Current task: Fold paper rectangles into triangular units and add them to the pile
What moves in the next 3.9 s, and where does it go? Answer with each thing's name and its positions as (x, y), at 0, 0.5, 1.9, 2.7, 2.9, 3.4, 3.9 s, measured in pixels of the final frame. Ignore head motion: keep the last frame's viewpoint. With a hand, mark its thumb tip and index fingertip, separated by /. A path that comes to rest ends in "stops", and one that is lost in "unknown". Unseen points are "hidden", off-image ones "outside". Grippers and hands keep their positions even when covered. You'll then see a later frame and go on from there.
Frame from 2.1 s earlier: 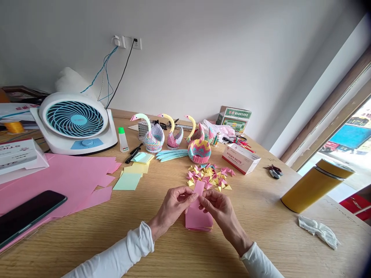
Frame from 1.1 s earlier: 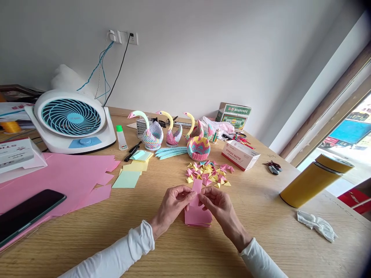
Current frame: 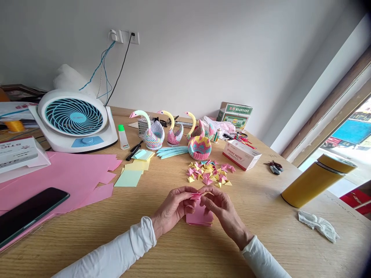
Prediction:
right hand: (203, 198)/(199, 196) (204, 195)/(202, 198) (203, 199)/(202, 201) (203, 198)/(203, 202) (204, 198)/(204, 203) (205, 194)/(202, 197) (205, 193)/(201, 192)

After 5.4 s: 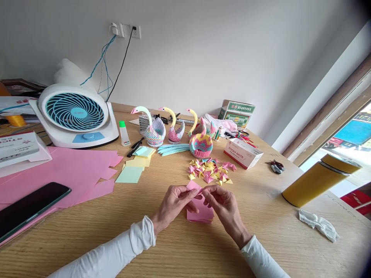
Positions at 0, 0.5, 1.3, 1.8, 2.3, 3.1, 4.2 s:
small pink paper rectangle: (195, 189) (196, 190) (198, 188) (199, 188) (203, 191) (201, 195) (202, 189)
left hand: (201, 190)/(204, 197) (204, 197)/(203, 199) (201, 192)/(200, 194) (200, 189)/(200, 191) (201, 192)/(199, 197) (200, 192)/(203, 196) (202, 189)/(201, 191)

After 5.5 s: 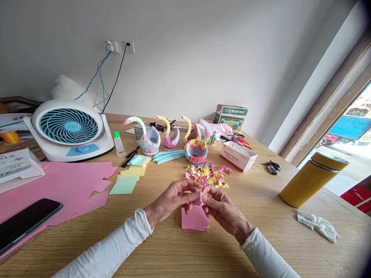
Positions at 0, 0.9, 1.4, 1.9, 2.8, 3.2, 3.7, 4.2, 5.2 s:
small pink paper rectangle: (200, 198) (200, 191) (202, 190) (203, 191) (202, 190) (202, 190) (201, 190) (204, 193) (199, 188)
right hand: (203, 197)/(204, 197) (199, 193)/(199, 199) (201, 192)/(203, 197) (202, 192)/(203, 198) (201, 194)/(202, 202) (204, 193)/(206, 201) (204, 193)/(203, 196) (206, 192)/(204, 189) (204, 192)/(204, 186)

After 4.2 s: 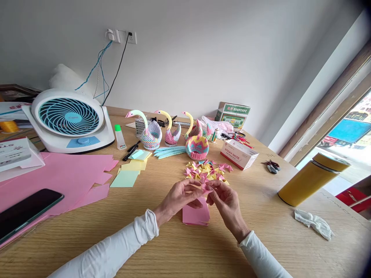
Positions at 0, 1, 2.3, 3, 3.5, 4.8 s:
left hand: (204, 192)/(202, 186) (203, 187)/(202, 189) (203, 189)/(206, 193) (204, 194)/(206, 199) stops
right hand: (208, 188)/(206, 184) (206, 188)/(206, 182) (203, 191)/(202, 190) (206, 189)/(203, 194) stops

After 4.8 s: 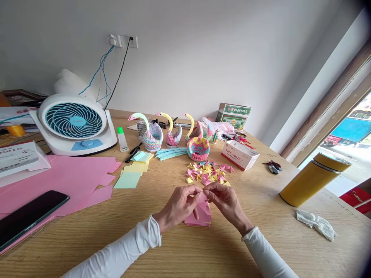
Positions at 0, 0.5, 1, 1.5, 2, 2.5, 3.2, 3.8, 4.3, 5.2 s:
small pink paper rectangle: (203, 195) (202, 192) (199, 193) (195, 187) (195, 188) (196, 188) (195, 188) (198, 191) stops
left hand: (205, 194)/(206, 201) (203, 190)/(203, 198) (202, 190)/(202, 199) (197, 184)/(199, 188) (199, 187)/(200, 192) (199, 188)/(200, 190) (197, 189)/(200, 189) (199, 190)/(201, 194) (199, 189)/(199, 193) (196, 185)/(199, 189)
right hand: (205, 192)/(203, 194) (206, 188)/(202, 192) (202, 190)/(201, 194) (196, 189)/(197, 186) (198, 189)/(197, 190) (198, 189)/(198, 191) (198, 191)/(197, 190) (203, 191)/(199, 195) (200, 196)/(195, 194) (203, 187)/(203, 182)

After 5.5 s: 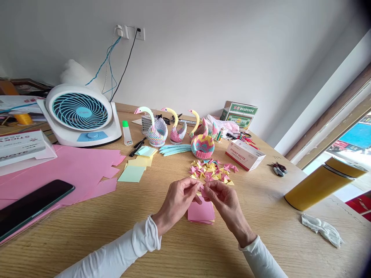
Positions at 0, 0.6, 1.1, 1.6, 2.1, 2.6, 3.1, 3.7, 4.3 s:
right hand: (205, 187)/(204, 191) (205, 188)/(204, 193) (205, 189)/(204, 195) (204, 190)/(204, 196) (204, 190)/(204, 197) (205, 189)/(205, 196) (209, 185)/(211, 182) (207, 187)/(207, 186) (210, 188)/(205, 192)

